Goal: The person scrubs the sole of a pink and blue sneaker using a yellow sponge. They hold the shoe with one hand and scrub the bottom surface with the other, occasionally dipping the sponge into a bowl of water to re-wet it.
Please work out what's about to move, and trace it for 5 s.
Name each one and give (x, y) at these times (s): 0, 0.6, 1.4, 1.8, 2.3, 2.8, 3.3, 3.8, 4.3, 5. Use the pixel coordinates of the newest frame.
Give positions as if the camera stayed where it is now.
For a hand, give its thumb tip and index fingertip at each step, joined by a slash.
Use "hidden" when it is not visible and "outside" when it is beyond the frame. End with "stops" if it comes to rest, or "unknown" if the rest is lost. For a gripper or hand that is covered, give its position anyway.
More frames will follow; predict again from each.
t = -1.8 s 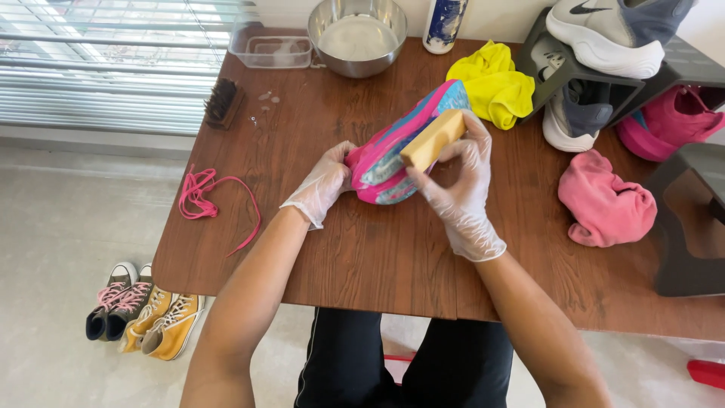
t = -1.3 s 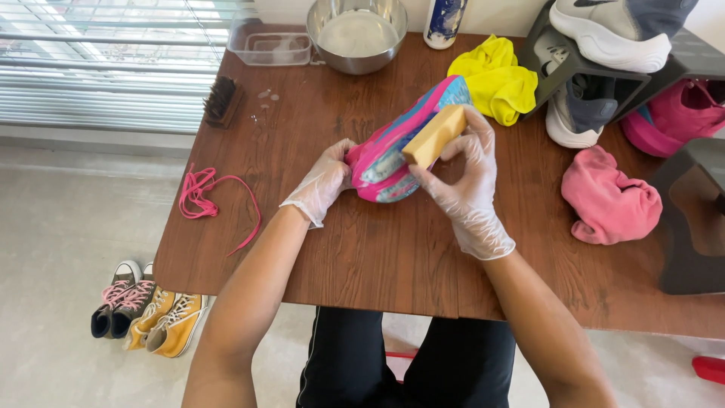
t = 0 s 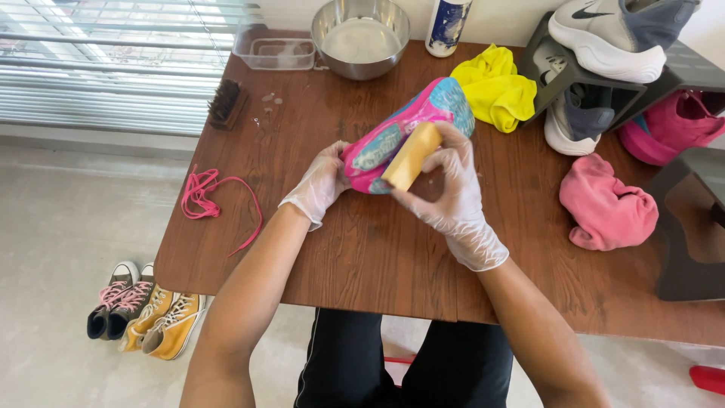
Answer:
wooden scrub brush with blue bristles: (411, 156) (404, 162) (447, 137) (424, 148) (403, 161) (394, 172) (384, 182) (384, 181) (418, 156) (441, 141)
right hand: (389, 193)/(426, 169) (382, 200)/(421, 176) (422, 159)/(466, 153) (395, 180)/(441, 170) (377, 194)/(418, 179) (369, 204)/(409, 190) (362, 213)/(398, 198) (359, 211)/(397, 195) (388, 186)/(436, 171) (414, 167)/(457, 153)

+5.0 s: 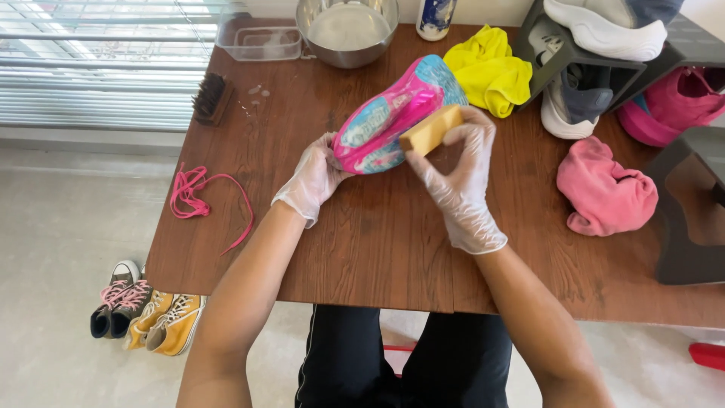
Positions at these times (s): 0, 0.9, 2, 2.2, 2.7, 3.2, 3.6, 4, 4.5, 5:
wooden scrub brush with blue bristles: (432, 130) (446, 124) (443, 125) (440, 125) (444, 124) (441, 126) (411, 149) (388, 167) (418, 145) (428, 138)
right hand: (405, 158)/(449, 143) (421, 145)/(464, 132) (416, 150)/(462, 139) (415, 152)/(462, 140) (417, 151)/(464, 141) (417, 149)/(466, 141) (381, 186)/(435, 162) (362, 211)/(409, 175) (386, 180)/(439, 155) (395, 168)/(448, 150)

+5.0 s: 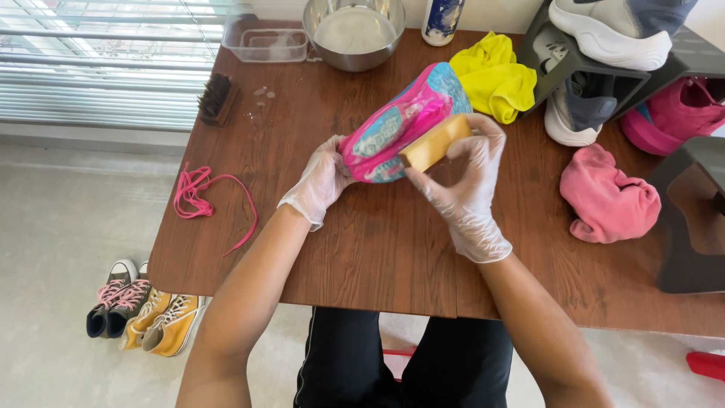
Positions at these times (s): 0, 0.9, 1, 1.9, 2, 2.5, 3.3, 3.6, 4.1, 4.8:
wooden scrub brush with blue bristles: (435, 143) (397, 168) (420, 153) (403, 167) (385, 177) (425, 150) (443, 137) (417, 155) (406, 165) (434, 145)
right hand: (401, 172)/(455, 155) (371, 208)/(418, 178) (388, 186)/(442, 162) (370, 204)/(423, 177) (356, 215)/(403, 187) (395, 183)/(447, 161) (420, 167)/(463, 147) (393, 197)/(431, 167) (382, 208)/(421, 174) (406, 176)/(456, 155)

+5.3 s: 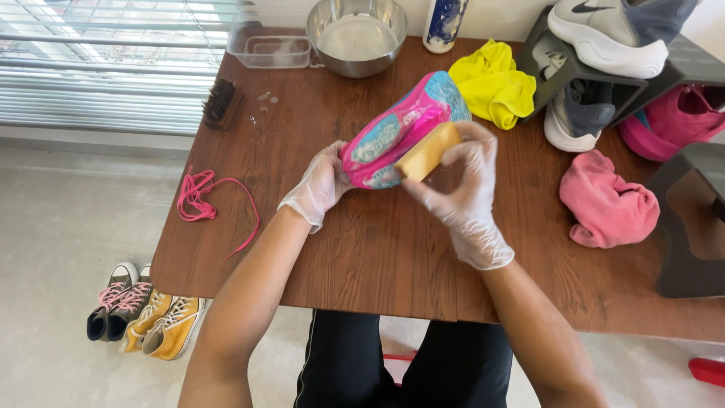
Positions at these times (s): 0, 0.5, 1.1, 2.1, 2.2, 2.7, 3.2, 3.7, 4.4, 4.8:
pink and blue sneaker: (402, 129) (396, 145) (398, 157) (373, 151) (370, 152) (367, 149) (367, 163) (365, 183) (377, 151) (378, 154)
wooden scrub brush with blue bristles: (427, 152) (476, 129) (503, 122) (443, 124) (443, 105) (384, 5) (275, 17) (275, 42) outside (440, 70)
left hand: (344, 172)/(349, 152) (328, 177)/(344, 155) (328, 166)/(344, 146) (347, 137)/(335, 153) (348, 136)/(334, 153) (342, 134)/(331, 152) (348, 143)/(348, 147) (356, 150)/(359, 135) (341, 132)/(333, 152) (349, 142)/(354, 160)
right hand: (399, 183)/(449, 161) (456, 139)/(500, 141) (489, 124)/(527, 129) (426, 146)/(436, 112) (436, 125)/(447, 91) outside (271, 32)/(284, 14) (271, 52)/(284, 43) outside (454, 62)/(445, 51)

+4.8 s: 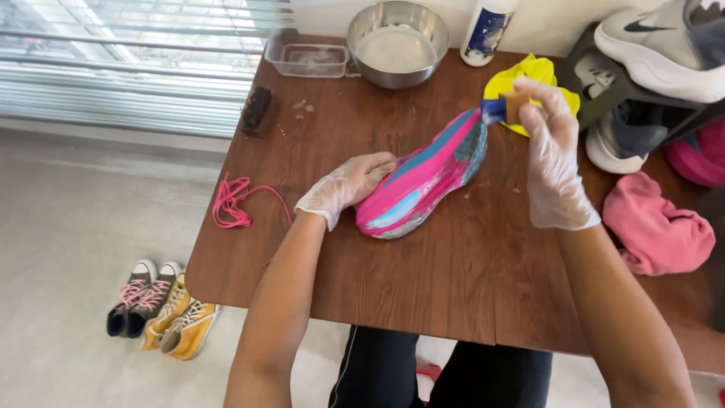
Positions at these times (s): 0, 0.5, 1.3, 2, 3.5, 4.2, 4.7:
pink and blue sneaker: (421, 178) (420, 204) (421, 200) (420, 209) (434, 208) stops
wooden scrub brush with blue bristles: (507, 109) (532, 160) (545, 177) (504, 199) (545, 177) (511, 193) (507, 195)
left hand: (395, 162)/(396, 179) (391, 196)/(394, 207) (396, 183)/(386, 199) (398, 187)/(387, 203) (412, 193)/(406, 207) (409, 190)/(404, 205) (404, 189)/(399, 203)
right hand: (526, 105)/(515, 89) (521, 181)/(543, 147) (519, 198)/(552, 174) (464, 230)/(513, 210) (525, 188)/(560, 185) (478, 223)/(518, 219) (476, 226)/(512, 210)

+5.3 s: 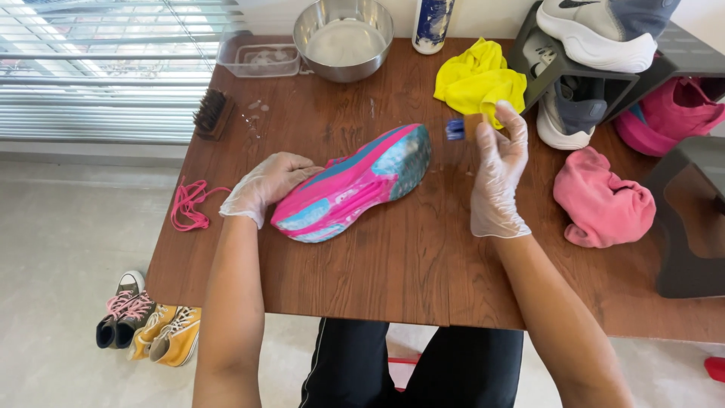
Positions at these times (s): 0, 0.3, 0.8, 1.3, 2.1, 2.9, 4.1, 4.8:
wooden scrub brush with blue bristles: (467, 128) (474, 126) (430, 140) (427, 141) (419, 146) (403, 155) (443, 132) (439, 137)
left hand: (323, 175)/(325, 187) (322, 170)/(322, 180) (318, 169)/(317, 179) (314, 146)/(319, 144) (331, 173)/(343, 162) (333, 172)/(345, 161) (337, 174)/(344, 166) (338, 177)/(347, 167)
right hand: (481, 121)/(502, 106) (495, 115)/(489, 112) (415, 169)/(434, 128) (411, 172)/(432, 127) (395, 178)/(416, 139) (380, 188)/(394, 156) (437, 140)/(453, 114) (427, 154)/(448, 116)

